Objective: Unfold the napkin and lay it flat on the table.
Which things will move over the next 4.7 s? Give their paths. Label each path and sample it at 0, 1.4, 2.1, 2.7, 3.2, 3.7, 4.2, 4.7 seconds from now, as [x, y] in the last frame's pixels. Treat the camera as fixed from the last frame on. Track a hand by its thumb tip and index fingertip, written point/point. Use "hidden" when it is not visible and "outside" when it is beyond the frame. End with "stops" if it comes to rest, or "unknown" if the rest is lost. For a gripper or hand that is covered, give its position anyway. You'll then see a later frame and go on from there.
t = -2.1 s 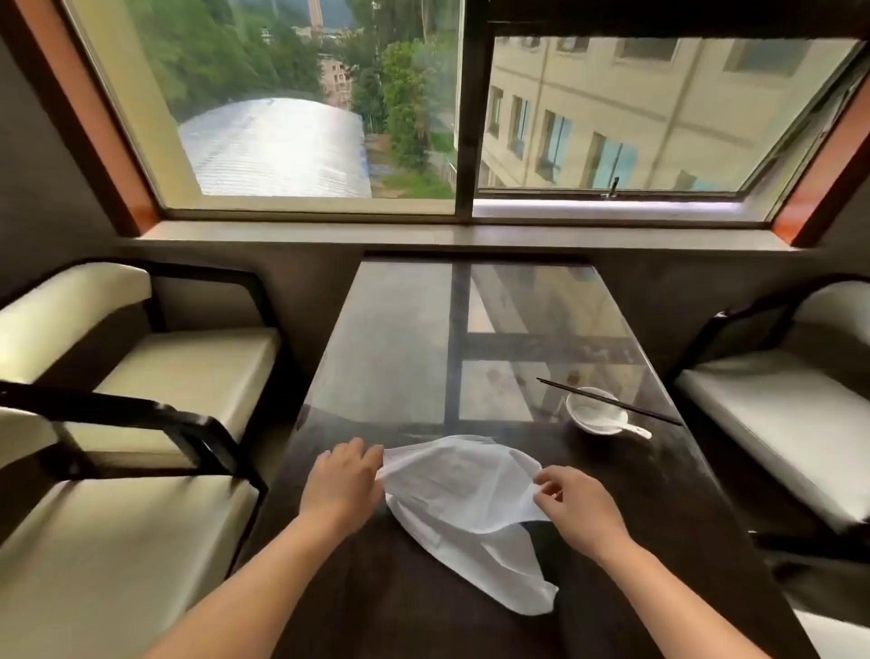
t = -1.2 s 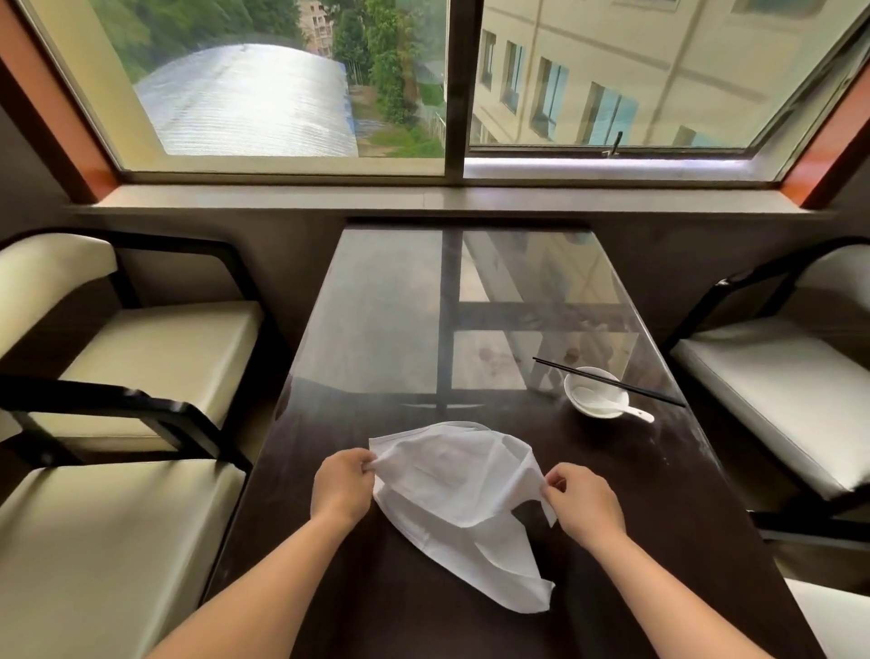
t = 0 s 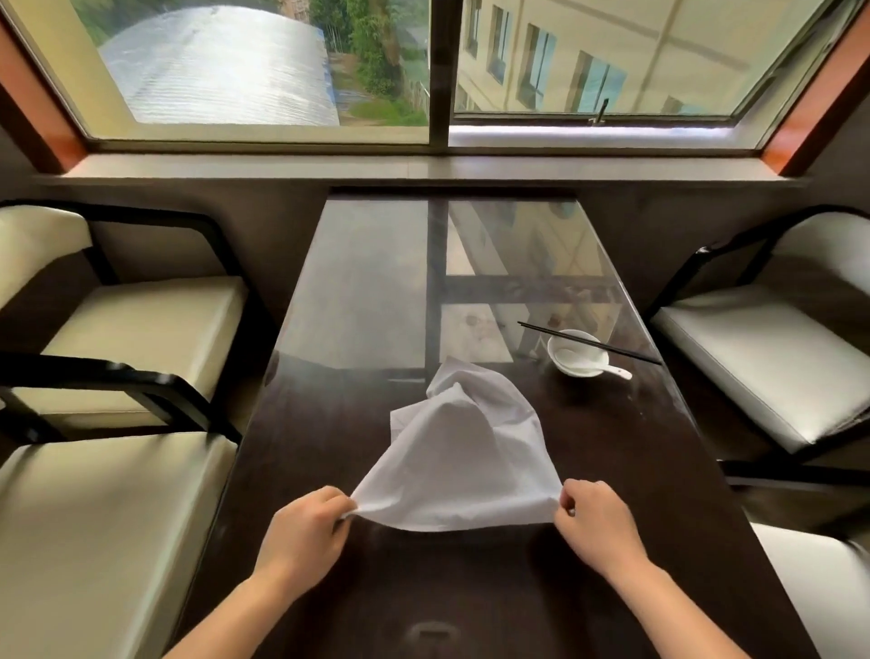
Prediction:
white cloth napkin: [459, 462] [466, 505] [445, 478] [447, 473] [446, 464] [446, 444] [442, 445] [445, 457]
left hand: [350, 526]/[360, 516] [393, 434]/[401, 437] [327, 421]/[331, 421] [356, 416]/[357, 399] [406, 468]/[391, 429] [406, 472]/[388, 437] [397, 475]/[378, 439] [356, 520]/[336, 479]
right hand: [561, 508]/[566, 518] [468, 395]/[476, 399] [522, 389]/[529, 383] [520, 406]/[525, 398] [412, 380]/[409, 378] [434, 338]/[435, 334] [484, 444]/[487, 414] [545, 505]/[559, 470]

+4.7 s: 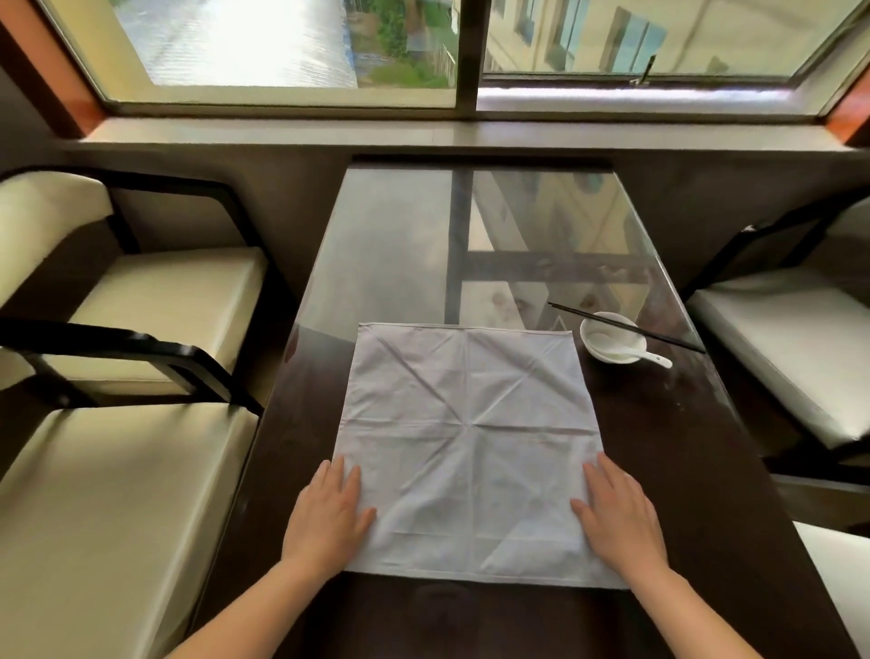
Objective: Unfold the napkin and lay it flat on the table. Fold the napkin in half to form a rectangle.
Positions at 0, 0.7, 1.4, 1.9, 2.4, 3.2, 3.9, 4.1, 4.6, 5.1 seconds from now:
white cloth napkin: [469, 442] [467, 447] [469, 454] [454, 491] [453, 498] [451, 506] [447, 463] [446, 450] [444, 426] [443, 423]
left hand: [376, 502]/[356, 459] [333, 532]/[318, 527] [317, 531]/[315, 525] [289, 597]/[290, 593] [292, 607]/[297, 573] [297, 571]/[301, 573] [289, 481]/[293, 483] [296, 443]/[298, 445] [312, 383]/[314, 387] [322, 371]/[323, 377]
right hand: [573, 495]/[588, 459] [597, 545]/[620, 553] [624, 551]/[622, 550] [629, 599]/[626, 599] [642, 605]/[622, 569] [630, 561]/[630, 561] [606, 444]/[602, 454] [591, 407]/[588, 416] [549, 355]/[551, 364] [548, 359]/[552, 368]

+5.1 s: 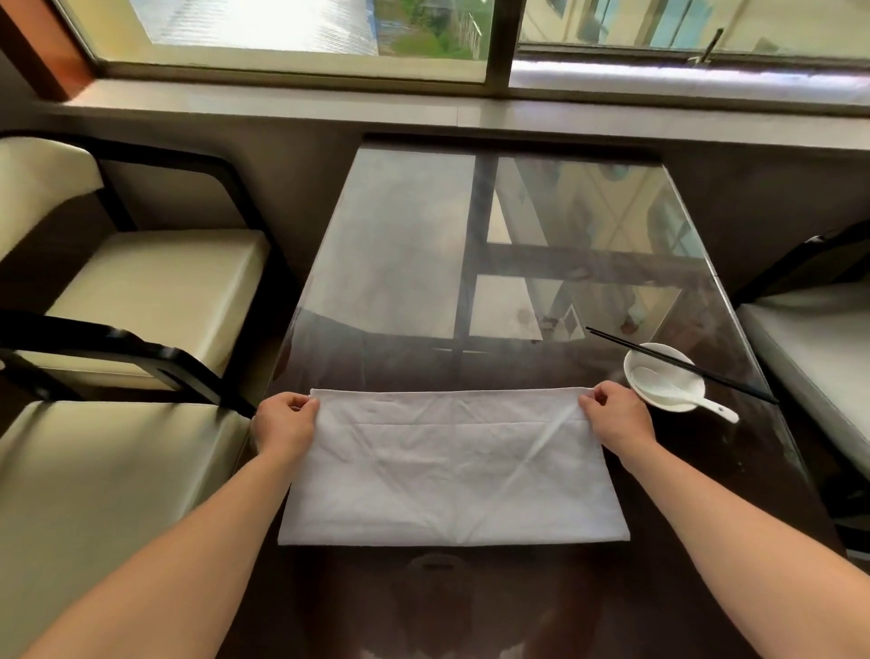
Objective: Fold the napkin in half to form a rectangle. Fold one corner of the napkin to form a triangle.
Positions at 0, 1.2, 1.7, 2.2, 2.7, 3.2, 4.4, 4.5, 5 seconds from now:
white cloth napkin: [453, 467] [454, 470] [466, 506] [467, 506] [475, 510] [455, 522] [440, 509] stops
left hand: [315, 396]/[315, 404] [376, 553]/[355, 484] [362, 574]/[351, 501] [528, 606]/[530, 531] [484, 597]/[496, 582] [474, 628]/[476, 609] [463, 591]/[466, 587] [461, 605]/[462, 601] [477, 574]/[462, 544]
right hand: [581, 395]/[585, 406] [610, 528]/[626, 506] [627, 604]/[639, 555] [646, 585]/[620, 557] [630, 565]/[622, 554] [599, 524]/[600, 529] [512, 444]/[523, 450] [511, 448]/[522, 454] [502, 452]/[512, 462]

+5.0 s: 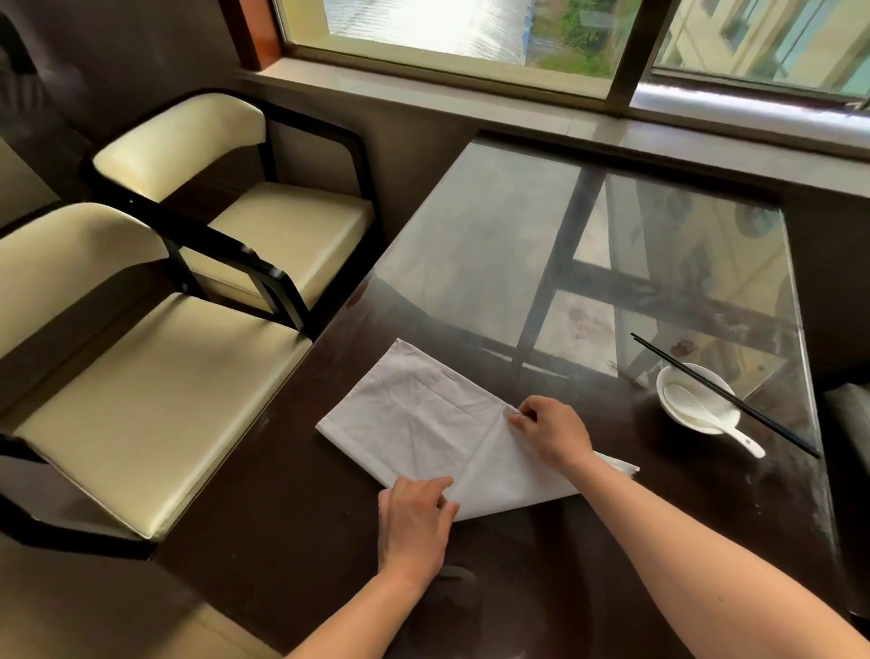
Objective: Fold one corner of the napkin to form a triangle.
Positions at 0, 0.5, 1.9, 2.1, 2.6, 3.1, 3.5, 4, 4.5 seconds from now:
left hand: [459, 494]/[454, 469] [452, 503]/[452, 496] [486, 522]/[480, 486] [491, 510]/[480, 491] [476, 471]/[476, 459] [471, 462]/[467, 455] [472, 465]/[468, 459] [485, 523]/[500, 481] [513, 554]/[506, 480]
right hand: [513, 413]/[520, 425] [512, 408]/[522, 424] [618, 485]/[616, 470] [615, 484]/[614, 473] [618, 491]/[619, 488] [622, 492]/[621, 487] [607, 493]/[617, 486] [602, 478]/[606, 445] [562, 520]/[578, 464]

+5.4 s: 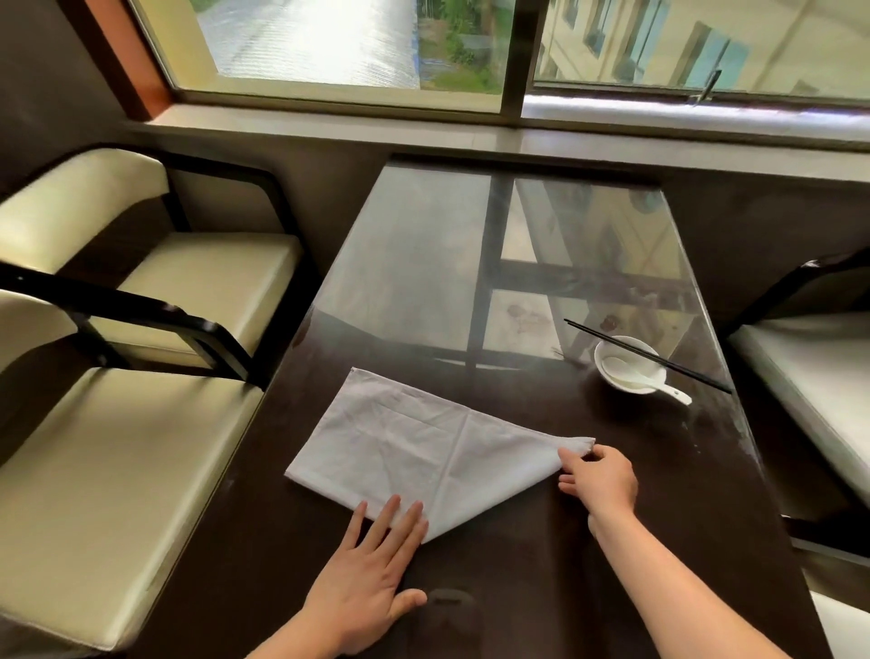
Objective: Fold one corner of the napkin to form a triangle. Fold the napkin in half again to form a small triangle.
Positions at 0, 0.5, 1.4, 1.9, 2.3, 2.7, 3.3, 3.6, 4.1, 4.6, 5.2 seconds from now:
white cloth napkin: [421, 451] [426, 449] [424, 495] [443, 503] [437, 502] [443, 502] [447, 500] [453, 478] [455, 457] [453, 461] [447, 459]
left hand: [425, 601]/[415, 538] [332, 457]/[311, 443] [337, 502]/[317, 499] [343, 498]/[341, 497] [332, 498]/[333, 502] [326, 555]/[359, 515] [340, 581]/[362, 520] [361, 569]/[365, 506] [354, 483]/[359, 480] [348, 487]/[353, 484] [348, 486]/[348, 474]
right hand: [563, 452]/[580, 451] [564, 444]/[588, 434] [505, 480]/[524, 471] [531, 503]/[537, 490] [443, 626]/[439, 611] outside/[422, 633] [417, 574]/[428, 592] [427, 515]/[427, 543] [431, 463]/[449, 481] [449, 437]/[453, 441] [455, 440]/[456, 440]

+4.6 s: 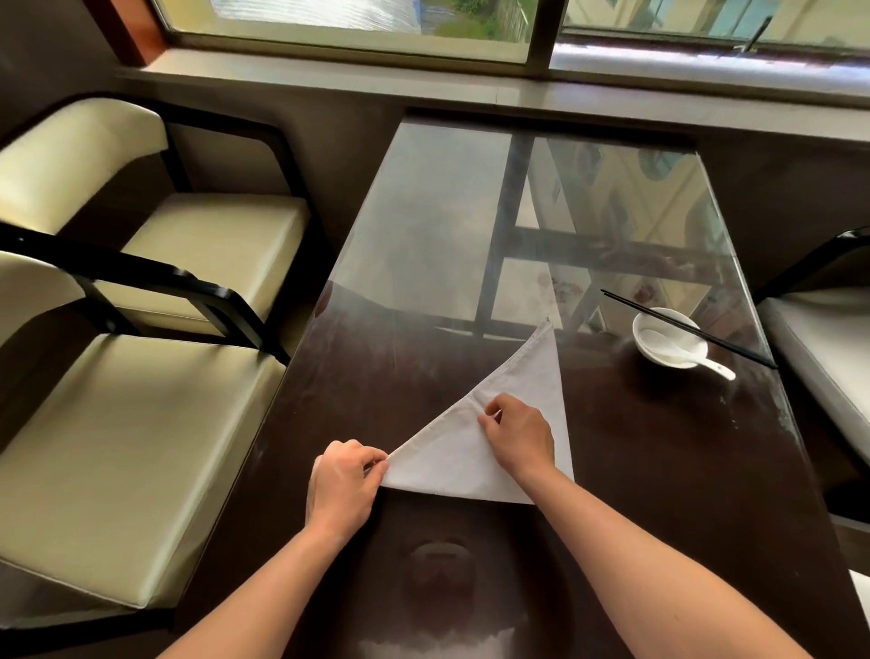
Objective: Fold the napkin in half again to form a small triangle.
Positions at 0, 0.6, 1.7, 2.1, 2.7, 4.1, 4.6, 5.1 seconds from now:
white cloth napkin: [489, 435] [484, 432] [495, 436] [495, 437] [496, 438] [460, 465] [472, 497] [442, 481]
left hand: [384, 460]/[388, 456] [383, 458]/[382, 447] [391, 463]/[364, 451] [382, 458]/[372, 471] [372, 464]/[370, 457] [388, 395]/[382, 377] [454, 401]/[445, 384] [378, 478]/[354, 467]
right hand: [485, 410]/[488, 414] [491, 413]/[492, 413] [543, 553]/[550, 503] [544, 537]/[548, 498] [507, 536]/[512, 486] [445, 512]/[447, 504] [439, 379]/[441, 379] [486, 416]/[481, 423]

